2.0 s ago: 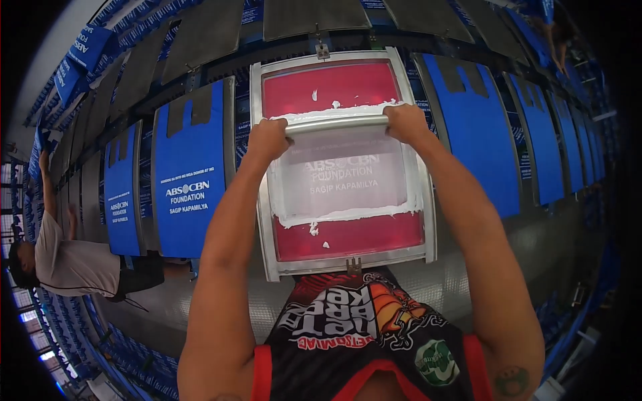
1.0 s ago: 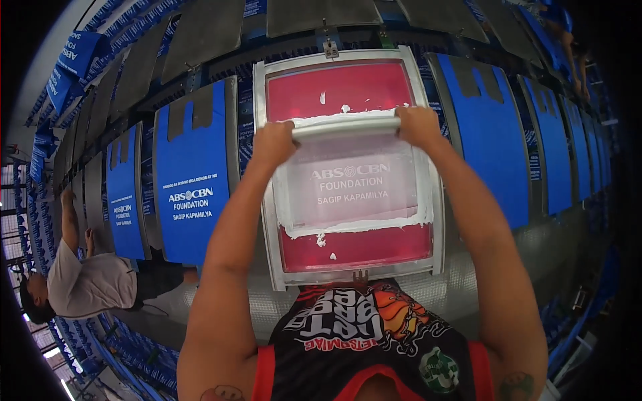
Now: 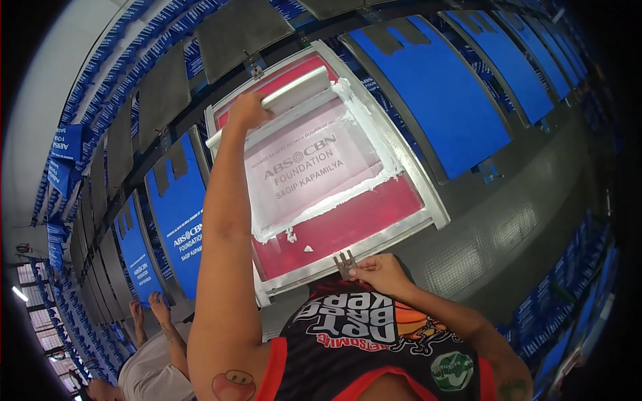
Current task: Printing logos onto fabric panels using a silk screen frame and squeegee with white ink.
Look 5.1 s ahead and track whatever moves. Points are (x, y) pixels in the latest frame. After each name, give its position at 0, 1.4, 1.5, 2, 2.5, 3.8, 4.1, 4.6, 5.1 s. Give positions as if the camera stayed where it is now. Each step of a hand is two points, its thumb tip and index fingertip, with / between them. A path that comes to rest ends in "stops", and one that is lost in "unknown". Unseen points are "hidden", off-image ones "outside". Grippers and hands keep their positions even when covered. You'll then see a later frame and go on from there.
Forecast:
metal squeegee: (271, 105) (294, 157) (254, 163) (241, 181) (258, 164) (297, 163) (331, 198) (306, 130) (307, 123)
red silk screen with aluminum frame: (316, 168) (315, 164) (310, 165) (322, 153) (330, 149) (325, 148) (314, 153) stops
left hand: (272, 118)/(265, 105) (292, 167)/(286, 155) (254, 169)/(244, 160) (229, 185)/(230, 179) (243, 165)/(247, 160) (295, 182)/(286, 161) (322, 209)/(322, 195) (267, 163)/(264, 161) (272, 160)/(263, 155)
right hand: (353, 272)/(352, 273) (364, 261)/(370, 262) (393, 220)/(397, 223) (418, 178)/(416, 185) (429, 175)/(431, 180) (361, 256)/(365, 257) (366, 208)/(368, 182) (361, 109)/(361, 109) (364, 112)/(360, 104)

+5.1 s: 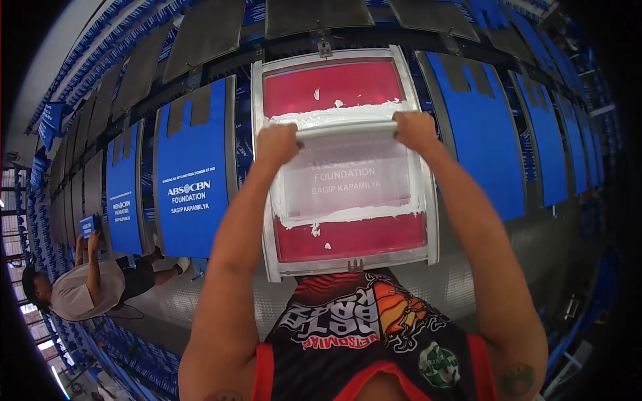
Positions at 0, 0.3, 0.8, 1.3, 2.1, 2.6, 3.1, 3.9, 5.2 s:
metal squeegee: (346, 132) (351, 211) (343, 116) (339, 104) (348, 213) (348, 166) (271, 156) (434, 135) (495, 191)
red silk screen with aluminum frame: (343, 164) (343, 164) (343, 164) (346, 168) (348, 160) (352, 163) (350, 162) (477, 159) (477, 152)
left hand: (299, 155)/(290, 146) (294, 213)/(296, 210) (346, 125)/(340, 105) (340, 113)/(340, 96) (341, 220)/(347, 208) (340, 167)/(346, 153) (257, 150)/(253, 150) (435, 127)/(421, 124) (489, 198)/(493, 185)
right hand: (400, 141)/(399, 133) (409, 200)/(403, 194) (385, 169)/(391, 166) (351, 277)/(350, 283) (351, 271)/(350, 274) (355, 276)/(362, 280) (437, 210)/(431, 216) (528, 193)/(520, 197) (512, 236)/(508, 229)

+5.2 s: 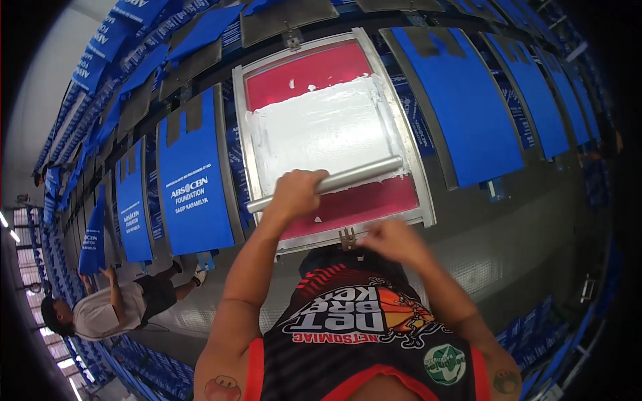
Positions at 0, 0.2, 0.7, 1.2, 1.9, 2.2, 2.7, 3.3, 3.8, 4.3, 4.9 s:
metal squeegee: (326, 183) (329, 184) (324, 110) (322, 117) (320, 98) (310, 72) (310, 83) (337, 193) (328, 139) (261, 146) (405, 106)
red silk screen with aluminum frame: (327, 142) (327, 142) (327, 142) (327, 142) (327, 142) (329, 148) (334, 148) (333, 139) (336, 140) (335, 143) (453, 121)
left hand: (313, 193)/(324, 176) (312, 196)/(318, 182) (279, 135)/(274, 130) (283, 144)/(274, 136) (317, 104)/(310, 89) (310, 84)/(308, 70) (308, 90)/(309, 76) (330, 192)/(334, 182) (324, 140)/(325, 130) (246, 142)/(245, 144) (397, 94)/(389, 95)
right hand: (361, 238)/(367, 227) (390, 189)/(388, 162) (379, 110)/(376, 98) (382, 115)/(379, 108) (364, 107)/(370, 89) (352, 253)/(355, 261) (349, 252)/(346, 256) (348, 246)/(347, 249) (354, 252)/(360, 253) (427, 176)/(426, 183) (526, 161)/(520, 167)

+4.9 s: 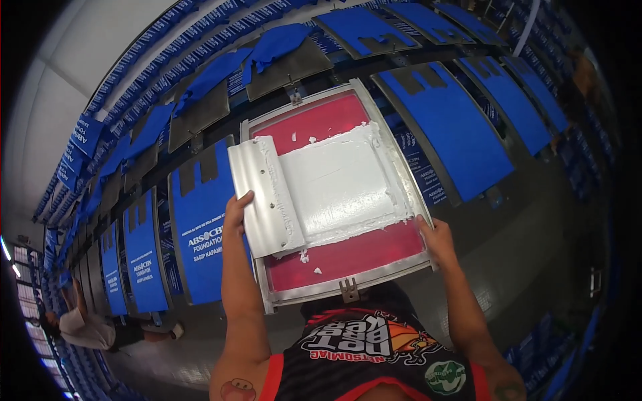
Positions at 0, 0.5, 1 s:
metal squeegee: (266, 197) (280, 190) (327, 166)
left hand: (250, 191)/(252, 190) (270, 188)/(268, 186) (322, 172)/(328, 160)
right hand: (416, 219)/(419, 224) (425, 202)/(427, 208) (373, 280)/(376, 286)

